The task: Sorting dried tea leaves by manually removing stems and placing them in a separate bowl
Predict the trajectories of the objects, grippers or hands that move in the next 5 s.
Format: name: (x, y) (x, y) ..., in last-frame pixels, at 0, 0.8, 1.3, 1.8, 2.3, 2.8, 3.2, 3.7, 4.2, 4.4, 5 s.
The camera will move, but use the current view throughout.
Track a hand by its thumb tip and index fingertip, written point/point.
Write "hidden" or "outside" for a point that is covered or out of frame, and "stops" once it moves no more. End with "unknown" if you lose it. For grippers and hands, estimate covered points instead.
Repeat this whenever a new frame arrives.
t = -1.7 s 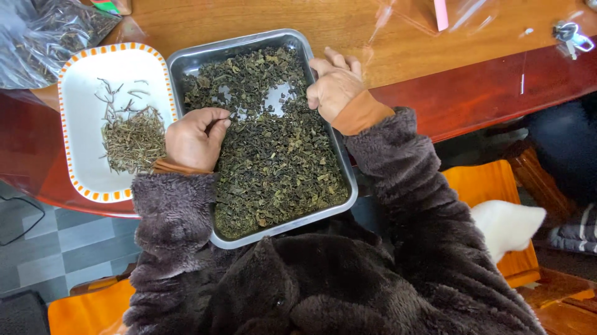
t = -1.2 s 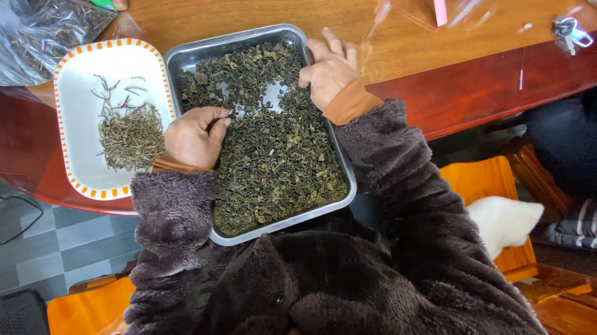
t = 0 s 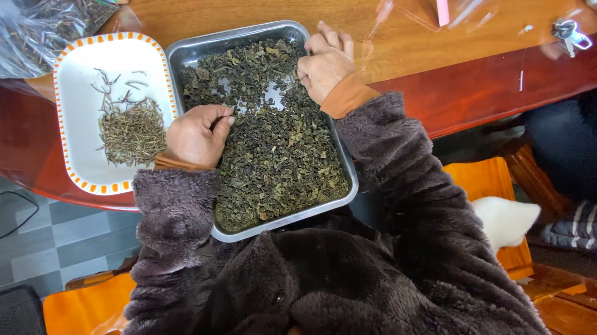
thin dried tea stem: hidden (274, 100) (251, 124) (242, 115) (114, 123) hidden hidden hidden hidden hidden hidden
left hand: (231, 116)/(232, 109) (237, 119)/(236, 113) (249, 121)/(253, 117) (235, 116)/(238, 116) (122, 114)/(120, 111) (228, 123)/(229, 121) (239, 138)/(242, 131) stops
right hand: (302, 78)/(303, 80) (278, 94)/(282, 96) (252, 121)/(256, 127) (267, 99)/(260, 104) (306, 80)/(294, 84) (302, 74)/(278, 67) (306, 94)/(292, 102) (312, 89)/(314, 93) (304, 80)/(294, 87) (287, 79)/(290, 79) (288, 77)/(286, 74)

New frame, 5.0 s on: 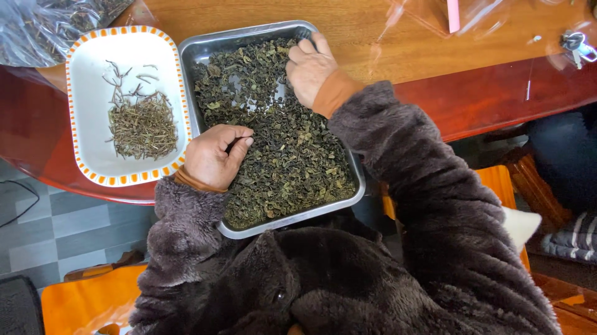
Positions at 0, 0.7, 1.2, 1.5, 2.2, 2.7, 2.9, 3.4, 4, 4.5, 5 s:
left hand: (249, 138)/(251, 133) (253, 137)/(251, 134) (241, 131)/(244, 135) (235, 132)/(241, 132) (244, 136)/(246, 135) stops
right hand: (297, 78)/(295, 75) (260, 131)/(264, 131) (263, 121)/(264, 127) (312, 107)/(306, 105) (327, 97)/(315, 105) (307, 71)/(308, 75) (302, 71)/(299, 76) (305, 71)/(305, 67) (319, 66)/(316, 69) (306, 70)/(298, 45) (303, 73)/(304, 71)

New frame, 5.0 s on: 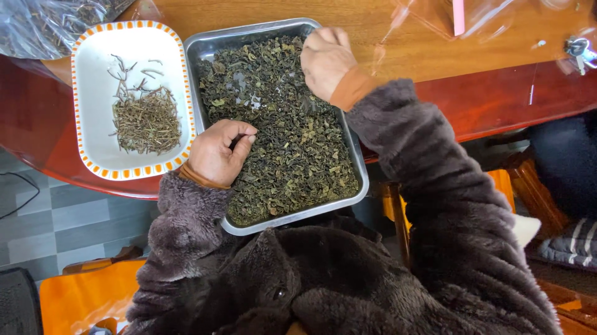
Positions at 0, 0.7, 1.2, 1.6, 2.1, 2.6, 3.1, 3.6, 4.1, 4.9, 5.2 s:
thin dried tea stem: hidden (273, 119) (261, 117) (241, 127) (247, 132) (246, 133) (247, 133) (248, 133) (248, 136) (245, 135) hidden
left hand: (251, 136)/(254, 133) (270, 118)/(270, 111) (256, 117)/(254, 117) (237, 127)/(236, 131) (242, 133)/(239, 137) (243, 133)/(239, 137) (243, 134)/(240, 136) (244, 134)/(240, 138) (243, 137)/(241, 140) (241, 135)/(241, 133) (241, 133)/(242, 131)
right hand: (307, 71)/(308, 69) (274, 115)/(274, 117) (291, 94)/(281, 95) (310, 107)/(289, 103) (297, 101)/(278, 109) (306, 92)/(264, 81) (307, 80)/(283, 71) (298, 87)/(278, 84) (296, 89)/(275, 80) (301, 108)/(284, 117) (308, 98)/(289, 92)

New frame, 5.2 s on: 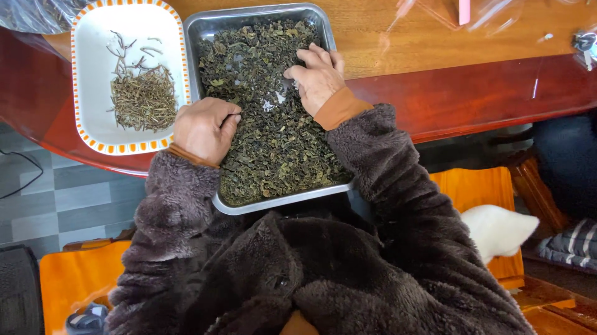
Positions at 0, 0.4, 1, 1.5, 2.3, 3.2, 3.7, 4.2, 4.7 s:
left hand: (235, 114)/(237, 112) (253, 81)/(229, 105) (243, 71)/(254, 59) (242, 139)/(247, 131) (208, 97)/(223, 110) (227, 84)/(220, 85) (169, 59)/(169, 67) (167, 128)/(151, 139) (34, 290)/(139, 302)
right hand: (306, 83)/(287, 77) (299, 83)/(286, 77) (296, 84)/(285, 76) (271, 83)/(269, 81) (269, 76)/(265, 75) (287, 81)/(285, 79) (289, 82)/(283, 81) (307, 76)/(294, 88) (300, 77)/(252, 66)

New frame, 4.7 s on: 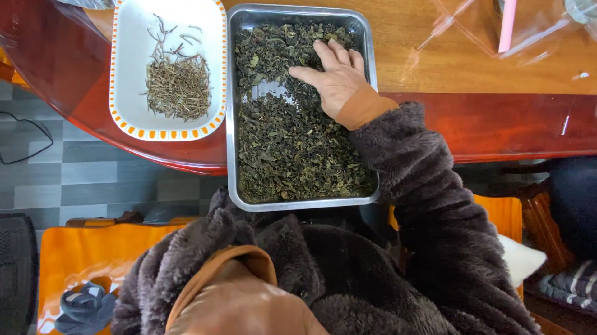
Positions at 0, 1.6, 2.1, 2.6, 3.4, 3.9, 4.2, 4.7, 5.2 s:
left hand: (138, 310)/(198, 316) outside outside (341, 310)/outside (449, 259)/(450, 283) (272, 138)/(276, 126) (271, 140)/(273, 131) (274, 143)/(275, 135) (274, 144)/(276, 135)
right hand: (339, 89)/(292, 72) (330, 99)/(318, 101) (327, 102)/(316, 102) (328, 103)/(320, 102) (338, 95)/(326, 98) (354, 116)/(342, 124) (368, 83)/(346, 79) (349, 78)/(333, 78) (357, 79)/(342, 82)

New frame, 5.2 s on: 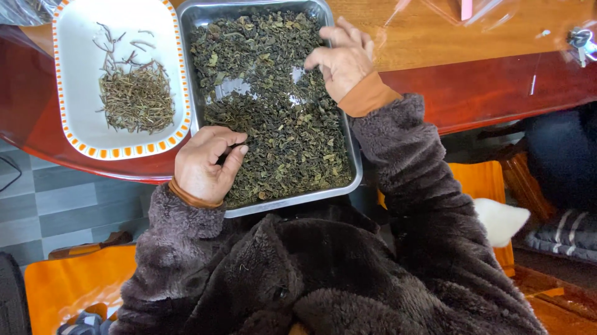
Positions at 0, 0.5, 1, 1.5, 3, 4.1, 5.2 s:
left hand: (244, 146)/(245, 137) (243, 146)/(245, 137) (246, 146)/(247, 138) (244, 146)/(245, 138) (195, 95)/(191, 71) (223, 116)/(235, 102) (237, 72)/(235, 77)
right hand: (322, 66)/(308, 71) (322, 86)/(304, 93) (311, 82)/(283, 83) (311, 76)/(283, 65) (285, 100)/(232, 103) (305, 72)/(286, 70) (304, 91)/(297, 80)

